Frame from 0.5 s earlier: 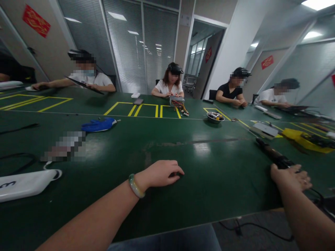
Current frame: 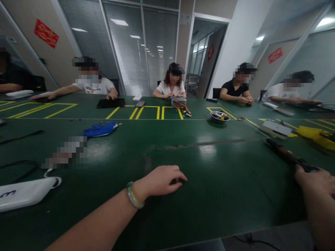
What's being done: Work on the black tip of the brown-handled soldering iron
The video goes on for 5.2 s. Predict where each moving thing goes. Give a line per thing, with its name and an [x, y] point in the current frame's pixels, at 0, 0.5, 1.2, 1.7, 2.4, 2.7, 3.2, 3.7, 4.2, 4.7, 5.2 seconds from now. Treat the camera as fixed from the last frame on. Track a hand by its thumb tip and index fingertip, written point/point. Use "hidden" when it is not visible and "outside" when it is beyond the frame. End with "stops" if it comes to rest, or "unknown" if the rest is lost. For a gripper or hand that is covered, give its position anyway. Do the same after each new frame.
brown-handled corded soldering iron: [287, 154] [279, 155] [147, 152] [145, 154] [144, 161] stops
left hand: [181, 185]/[187, 181] [182, 185]/[188, 180] [164, 153]/[167, 141] [171, 156]/[171, 148] [172, 163]/[174, 157] [173, 163]/[175, 158] [174, 164]/[176, 161] stops
right hand: [297, 164]/[322, 168] [291, 166]/[306, 165] [162, 158]/[166, 145] [193, 176]/[196, 171] [185, 163]/[187, 163] [183, 169]/[184, 168] [183, 169]/[183, 169] [183, 165]/[183, 164] [183, 164]/[183, 163] stops

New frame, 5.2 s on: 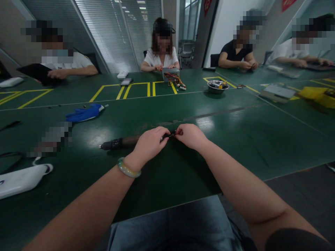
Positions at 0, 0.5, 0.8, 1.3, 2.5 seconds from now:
right hand: [177, 136]/[178, 135] [175, 137]/[176, 137] [175, 137]/[176, 136] [176, 137]/[176, 136] [173, 134]/[173, 129]

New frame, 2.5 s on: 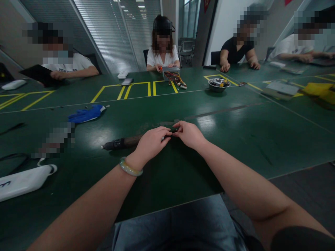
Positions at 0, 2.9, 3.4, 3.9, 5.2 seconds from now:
brown-handled corded soldering iron: [137, 141] hidden hidden hidden [131, 135]
left hand: [170, 139]/[172, 135] [175, 154]/[182, 153] [175, 154]/[181, 153] [176, 154]/[182, 153] [161, 131]/[159, 123]

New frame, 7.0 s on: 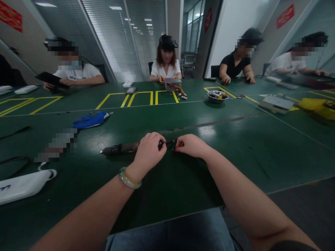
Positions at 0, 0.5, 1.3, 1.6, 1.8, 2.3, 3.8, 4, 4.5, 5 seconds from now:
brown-handled corded soldering iron: [134, 148] [134, 147] [132, 147] [132, 152] [133, 152] [132, 152] [133, 151] [132, 150] [194, 135] [270, 128]
left hand: [164, 144]/[164, 143] [165, 144]/[165, 142] [164, 147]/[163, 139] [165, 153]/[163, 143] [167, 151]/[168, 145] [165, 148]/[167, 145] [166, 149]/[168, 146] [166, 148]/[170, 143] [169, 154]/[178, 151] [169, 154]/[176, 152]
right hand: [177, 150]/[178, 149] [177, 150]/[178, 149] [176, 149]/[177, 148] [177, 150]/[177, 149] [177, 149]/[177, 148] [176, 147]/[177, 146] [172, 145]/[169, 142] [171, 144]/[170, 143] [223, 138]/[222, 137] [297, 146]/[302, 148]

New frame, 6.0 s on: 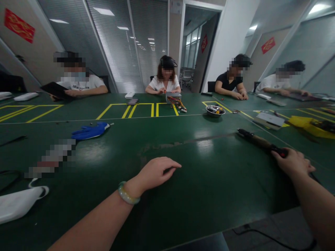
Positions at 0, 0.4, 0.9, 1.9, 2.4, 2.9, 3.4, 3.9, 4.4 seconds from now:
brown-handled corded soldering iron: [260, 142] [212, 140] [124, 163] [136, 158] [135, 167] stops
left hand: [174, 169]/[182, 167] [178, 170]/[186, 167] [157, 150]/[160, 142] [167, 157]/[164, 148] [167, 165]/[170, 156] [169, 163]/[171, 158] stops
right hand: [272, 149]/[282, 149] [225, 147]/[227, 141] [155, 163]/[155, 146] [183, 147]/[187, 150] [188, 162]/[187, 160] [180, 155]/[181, 155] [179, 161]/[179, 159] stops

